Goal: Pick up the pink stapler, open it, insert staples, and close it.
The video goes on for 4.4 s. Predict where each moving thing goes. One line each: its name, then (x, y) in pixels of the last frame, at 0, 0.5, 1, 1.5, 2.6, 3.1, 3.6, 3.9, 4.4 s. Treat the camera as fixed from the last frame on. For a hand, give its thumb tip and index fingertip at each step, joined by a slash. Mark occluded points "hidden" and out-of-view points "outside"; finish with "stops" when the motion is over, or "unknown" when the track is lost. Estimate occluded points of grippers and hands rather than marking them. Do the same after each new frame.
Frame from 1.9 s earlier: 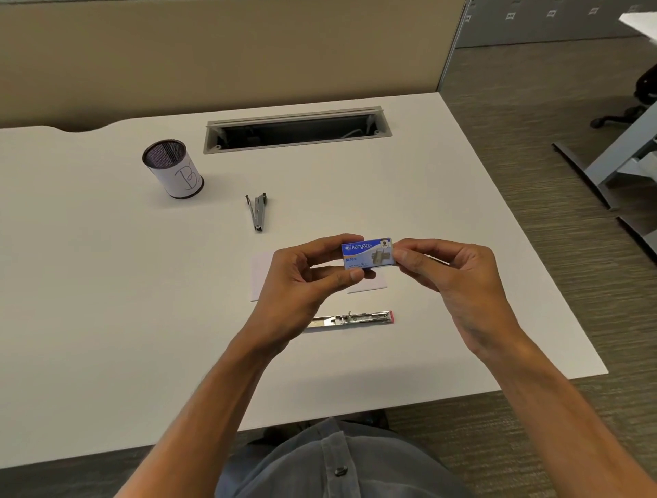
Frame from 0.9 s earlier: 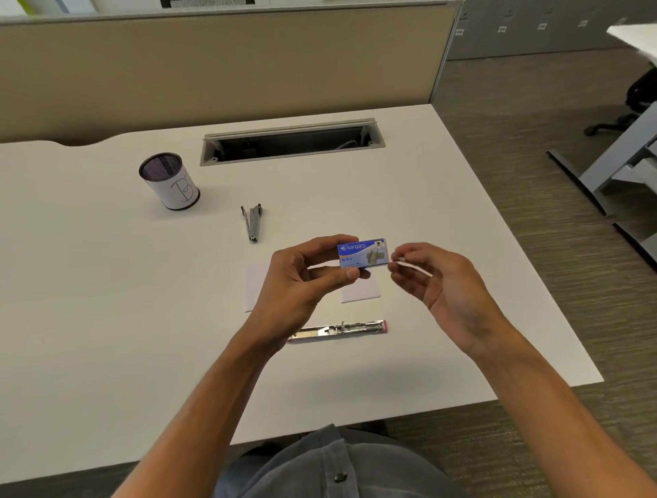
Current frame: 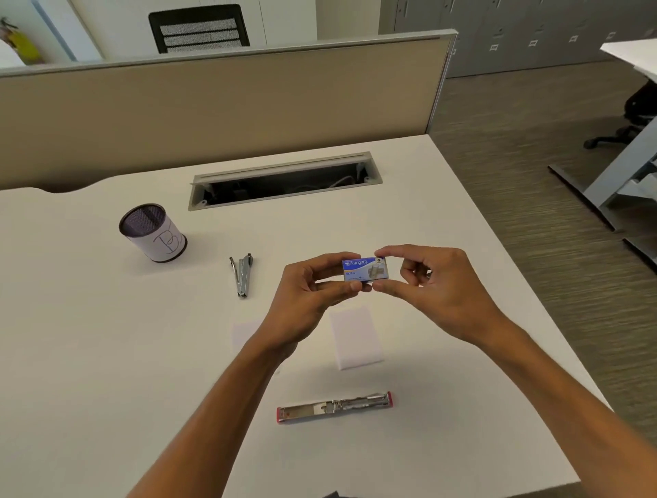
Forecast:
small blue staple box: (364, 270) (370, 217) (378, 190) (377, 196) stops
strip of staples: hidden hidden hidden hidden (380, 269) (370, 340) (358, 371) (351, 390) (359, 397)
left hand: (357, 285)/(360, 258) (349, 248)/(336, 215) (332, 247)/(328, 225) (326, 250)/(324, 230) (365, 283)/(365, 271) (372, 349)/(375, 340) (357, 374)/(362, 372) (349, 386)/(353, 389) (342, 393)/(342, 391)
right hand: (377, 280)/(376, 251) (379, 223)/(377, 203) (386, 193)/(385, 179) (384, 196)/(385, 185) (385, 228)/(356, 246) (381, 283)/(343, 298) (378, 350)/(347, 349) (361, 398)/(350, 379) (360, 401)/(359, 387)

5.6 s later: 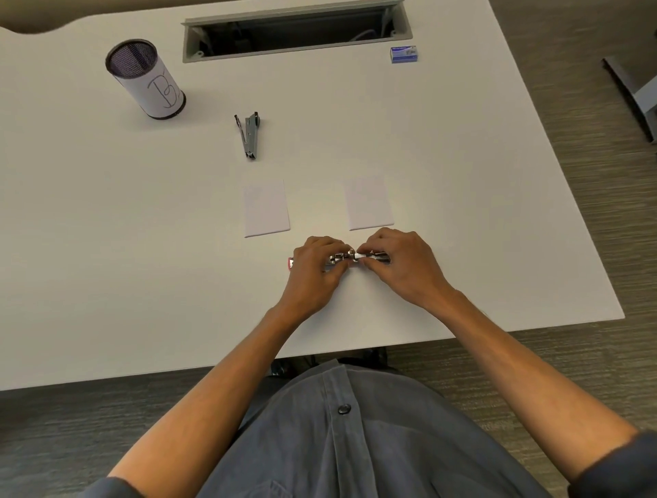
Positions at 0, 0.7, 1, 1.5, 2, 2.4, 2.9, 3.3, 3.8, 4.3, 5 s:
pink and silver stapler: (346, 258) (347, 259) (347, 259) (362, 260) (360, 260) (359, 261) (370, 264) (352, 265) (350, 262) (371, 255) (362, 249)
left hand: (348, 258)/(350, 250) (350, 258)/(351, 249) (357, 257)/(359, 249) (361, 255)/(364, 249) (376, 261)/(373, 254) (377, 262)/(372, 254) (373, 254)/(374, 255) (346, 268)/(342, 250) (315, 264)/(307, 258) (360, 254)/(358, 240) (373, 265)/(374, 247)
right hand: (362, 257)/(359, 251) (367, 268)/(364, 252) (374, 274)/(367, 259) (394, 277)/(393, 258) (401, 275)/(400, 255) (398, 275)/(404, 244) (395, 276)/(401, 244) (391, 272)/(394, 243) (389, 268)/(391, 257) (382, 261)/(386, 248) (364, 257)/(356, 226)

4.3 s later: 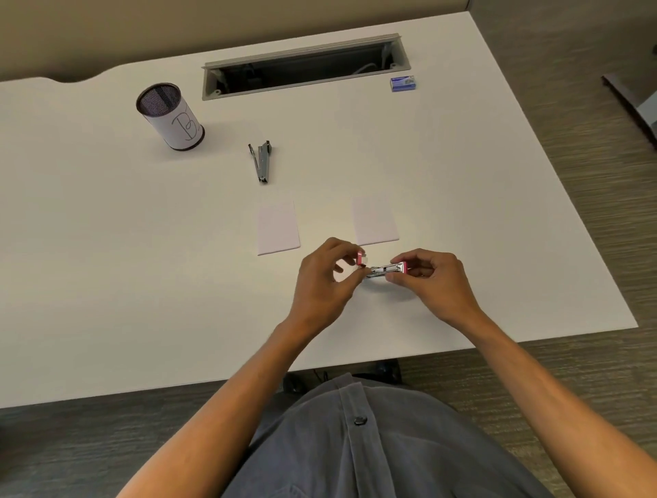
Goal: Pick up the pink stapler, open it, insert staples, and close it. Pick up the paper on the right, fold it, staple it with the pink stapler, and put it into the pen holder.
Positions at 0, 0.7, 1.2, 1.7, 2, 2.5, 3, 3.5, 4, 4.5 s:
pink and silver stapler: (378, 269) (369, 263) (375, 279) (381, 256) (376, 272) (366, 281) (368, 282) (377, 280) stops
left hand: (367, 268)/(364, 255) (380, 278)/(380, 261) (380, 278)/(390, 270) (367, 294)/(366, 274) (327, 269)/(329, 257) (323, 262)/(326, 249) (326, 256)/(328, 245) (333, 236)/(335, 226) (341, 225)/(342, 214) (367, 215)/(354, 183)
right hand: (388, 275)/(392, 262) (370, 269)/(362, 242) (370, 259)/(357, 251) (372, 260)/(374, 229) (363, 284)/(359, 256) (356, 289)/(351, 260) (353, 290)/(352, 252) (376, 228)/(376, 201) (373, 231)/(372, 198) (371, 219)/(371, 201)

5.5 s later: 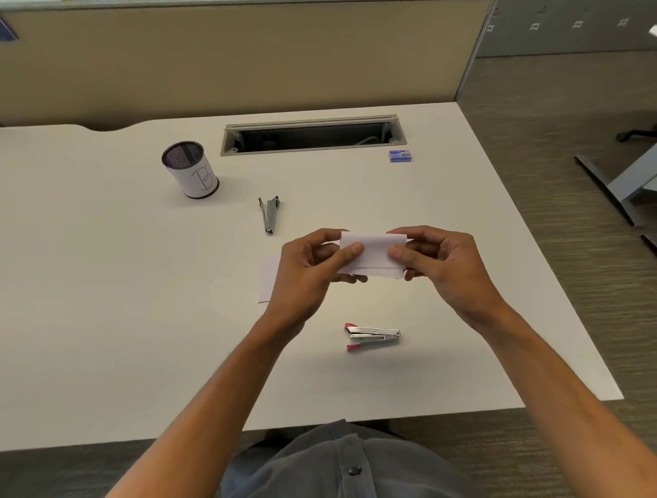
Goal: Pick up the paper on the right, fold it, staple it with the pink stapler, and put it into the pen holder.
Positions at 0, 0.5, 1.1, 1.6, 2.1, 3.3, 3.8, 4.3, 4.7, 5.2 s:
pink and silver stapler: (372, 336) (372, 336) (372, 336) (372, 336) (372, 336) (367, 336) (378, 313) (397, 300) (401, 302) (393, 311)
small white paper: (373, 254) (378, 266) (379, 276) (378, 267) (378, 275) (339, 283) (332, 274) (338, 272) (344, 272) (355, 274)
left hand: (357, 246)/(358, 239) (361, 261)/(366, 250) (364, 251)/(372, 259) (369, 265)/(370, 261) (369, 271)/(375, 266) (324, 286)/(331, 288) (319, 278)/(325, 279) (323, 276)/(328, 280) (329, 274)/(333, 278) (338, 277)/(346, 279)
right hand: (393, 252)/(389, 236) (393, 247)/(385, 248) (389, 254)/(383, 259) (404, 252)/(397, 262) (393, 250)/(391, 254) (358, 348)/(361, 325) (365, 322)/(375, 307) (376, 298)/(384, 298) (384, 289)/(383, 283) (403, 272)/(366, 293)

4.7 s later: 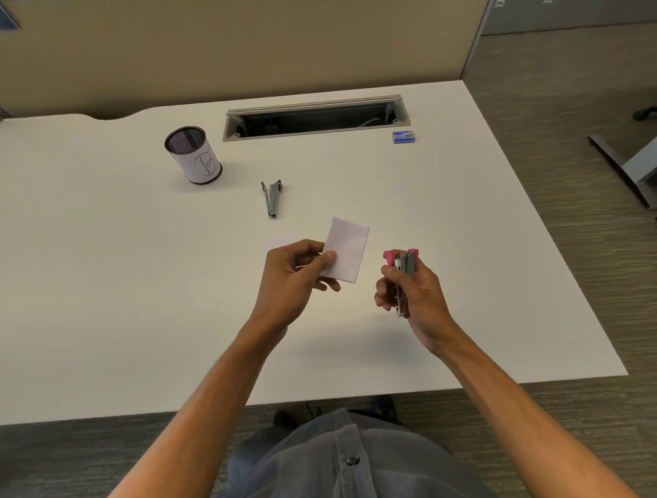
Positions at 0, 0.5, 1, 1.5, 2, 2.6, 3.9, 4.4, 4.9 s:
pink and silver stapler: (402, 279) (394, 288) (395, 286) (395, 286) (397, 285) (400, 270) (381, 184) (381, 186) (379, 179)
small white paper: (345, 249) (356, 252) (368, 259) (375, 256) (377, 254) (352, 243) (335, 209) (335, 211) (340, 216)
left hand: (330, 252)/(334, 256) (339, 254)/(347, 256) (350, 257)/(356, 251) (355, 252)/(358, 246) (364, 264)/(365, 268) (341, 252)/(343, 256) (324, 217)/(327, 221) (324, 219)/(325, 225) (328, 224)/(328, 230)
right hand: (385, 266)/(384, 261) (403, 249)/(367, 270) (374, 250)/(369, 271) (374, 251)/(370, 265) (377, 247)/(371, 265) (394, 244)/(376, 260) (371, 164)/(387, 186) (368, 169)/(394, 184) (366, 191)/(354, 193)

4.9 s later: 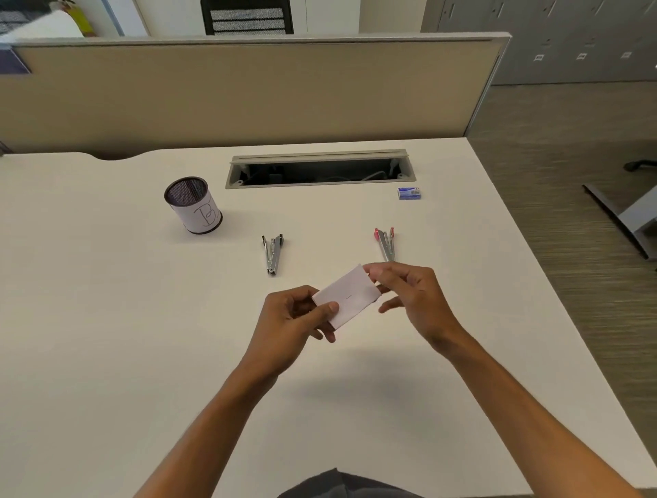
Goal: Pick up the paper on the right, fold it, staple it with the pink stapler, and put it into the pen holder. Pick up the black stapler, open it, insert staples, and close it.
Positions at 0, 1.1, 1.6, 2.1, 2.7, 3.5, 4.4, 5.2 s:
small white paper: (347, 297) (391, 335) hidden hidden (265, 224) (191, 166) (179, 196) (179, 196)
left hand: (333, 306)/(333, 313) (365, 370)/(361, 349) unknown
right hand: (376, 269)/(362, 272) (446, 358)/(443, 332) unknown

